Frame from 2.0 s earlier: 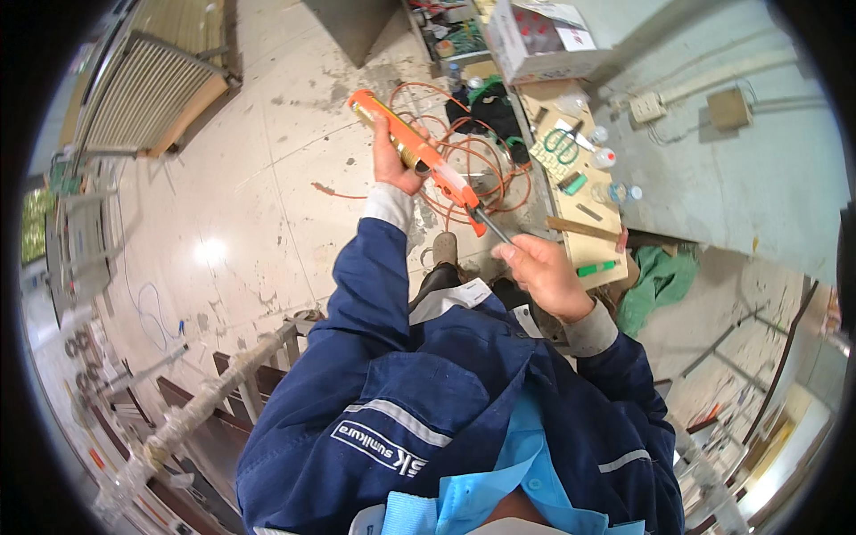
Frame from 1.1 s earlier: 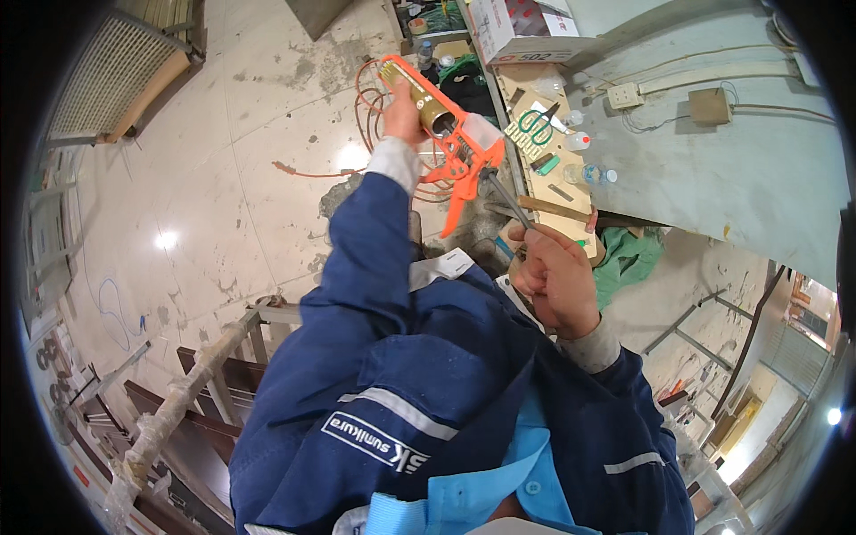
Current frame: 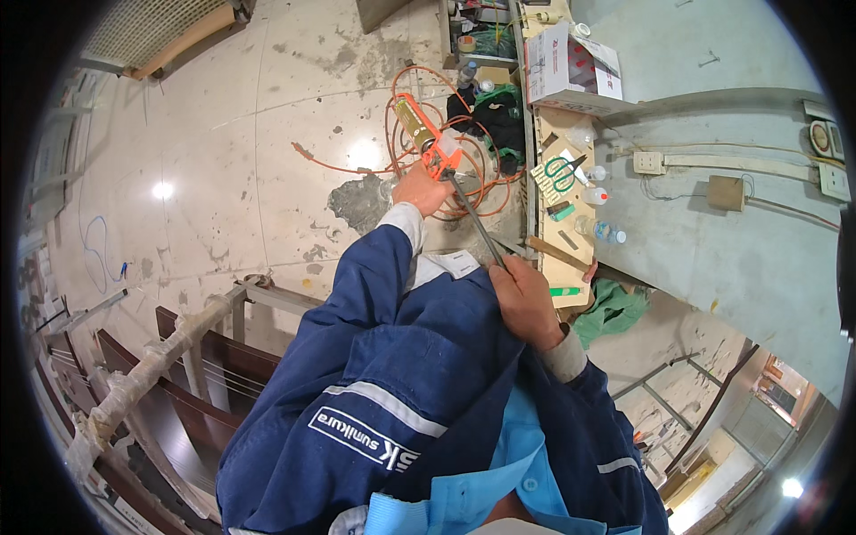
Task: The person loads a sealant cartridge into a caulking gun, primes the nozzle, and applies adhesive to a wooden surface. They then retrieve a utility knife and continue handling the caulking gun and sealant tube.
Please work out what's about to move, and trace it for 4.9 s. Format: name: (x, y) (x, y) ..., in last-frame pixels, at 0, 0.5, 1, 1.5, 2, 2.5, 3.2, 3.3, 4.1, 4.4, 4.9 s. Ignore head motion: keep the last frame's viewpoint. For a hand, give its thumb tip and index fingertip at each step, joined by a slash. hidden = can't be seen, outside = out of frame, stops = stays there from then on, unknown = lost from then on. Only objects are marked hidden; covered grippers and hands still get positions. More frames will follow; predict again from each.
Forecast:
orange caulking gun: (437, 151) (450, 150) (427, 154) (453, 145) (462, 165) (483, 174) (556, 288) (560, 316) (572, 161) (468, 135) (395, 153)
gold sealant cartridge: (413, 124) (420, 119) (397, 126) (417, 106) (433, 85) (453, 98) (511, 284) (505, 307) (505, 91) (412, 71) (371, 109)
left hand: (458, 182)/(434, 170) (446, 155)/(450, 156) (387, 112)/(402, 114) (414, 103)/(445, 126) (436, 112)/(473, 120) (470, 123)/(482, 131) (510, 336)/(526, 286) (501, 342)/(526, 300) (427, 88)/(450, 103) (397, 51)/(433, 57) (359, 93)/(380, 95)
right hand: (497, 263)/(500, 274) (525, 277)/(510, 283) (508, 301)/(502, 293) (529, 309)/(534, 287) (534, 278)/(576, 228) (505, 215)/(515, 172) (562, 323)/(552, 302) (563, 351)/(566, 289) (560, 191)/(545, 193) (525, 223)/(506, 203) (509, 335)/(515, 332)

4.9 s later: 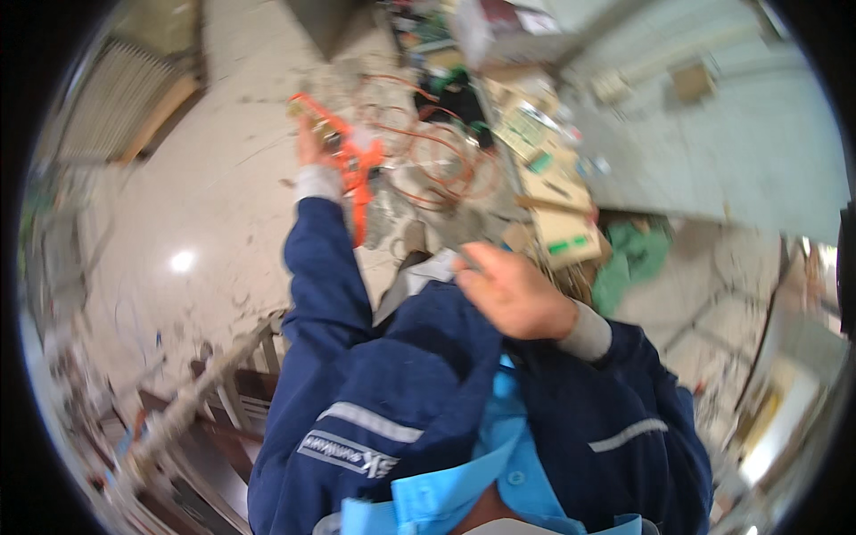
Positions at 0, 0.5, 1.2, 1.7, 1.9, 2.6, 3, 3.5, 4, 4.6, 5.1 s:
orange caulking gun: (350, 154) (423, 188) (438, 175) (430, 164) (420, 159) (406, 173) (419, 157) (408, 161) (386, 145) (373, 157) (370, 156)
gold sealant cartridge: (316, 123) (417, 167) (455, 156) (442, 147) (431, 142) (415, 161) (428, 140) (424, 143) (403, 128) (387, 147) (385, 139)
red-headed hammer with wooden handle: (559, 206) (559, 206) (556, 220) (476, 194) (458, 182) (457, 172) (481, 209) (497, 151) (444, 146) (458, 149) (454, 147)
left hand: (299, 112)/(321, 109) (418, 202)/(423, 218) (405, 192)/(415, 203) (412, 181)/(423, 189) (409, 182)/(417, 189) (392, 200)/(402, 205) (407, 187)/(417, 194) (393, 203)/(399, 211) (370, 192)/(361, 200) (367, 197)/(358, 208) (362, 188)/(361, 203)
right hand: (460, 278)/(473, 276) (430, 254)/(441, 265) (545, 216)/(545, 229) (470, 235)/(476, 237) (459, 219)/(465, 215) (454, 215)/(464, 212) (464, 223)/(471, 217) (489, 193)/(495, 198) (454, 190)/(461, 186) (457, 190)/(465, 186) (460, 187)/(468, 190)

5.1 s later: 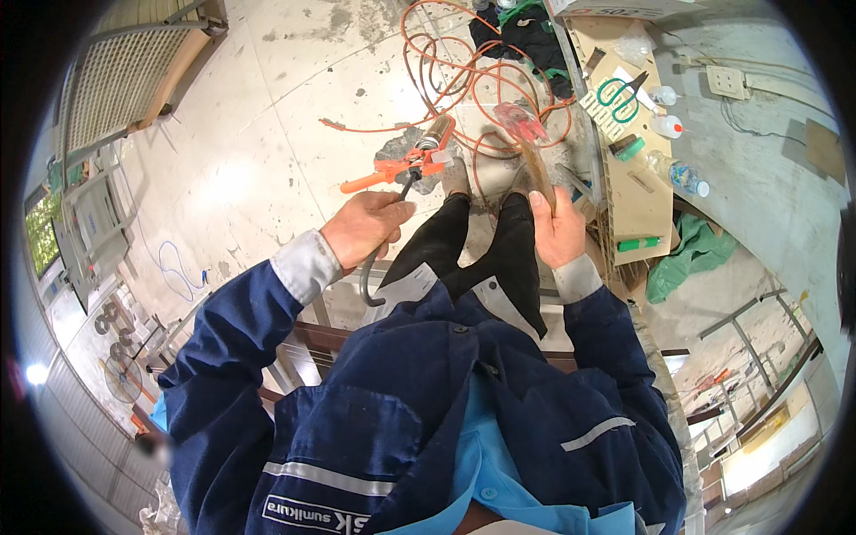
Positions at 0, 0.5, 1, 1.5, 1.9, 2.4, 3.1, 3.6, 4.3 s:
orange caulking gun: (416, 159) (449, 156) (424, 167) (418, 164) (464, 154) (490, 161) (408, 126) (417, 113) (312, 157)
gold sealant cartridge: (436, 134) (470, 131) (447, 141) (447, 126) (467, 119) (413, 137) (374, 113) (338, 110) (262, 130)
red-headed hammer with wooden handle: (534, 160) (542, 175) (530, 178) (643, 218) (624, 215) (624, 215) (624, 215) (624, 215) hidden
left hand: (405, 213)/(405, 222) (397, 208)/(423, 211) (379, 233)/(404, 232) (359, 232)/(379, 222) (487, 231)/(496, 233) (368, 115)/(395, 113) (332, 112)/(354, 95) (295, 113)/(315, 93) (216, 133)/(241, 115)
right hand: (534, 198)/(542, 195) (529, 213)/(538, 201) (528, 205)/(541, 211) (620, 223)/(630, 237) (461, 210)/(489, 160) (482, 204)/(483, 185) (385, 232)/(389, 219) (399, 258)/(400, 217) (421, 197)/(457, 204)

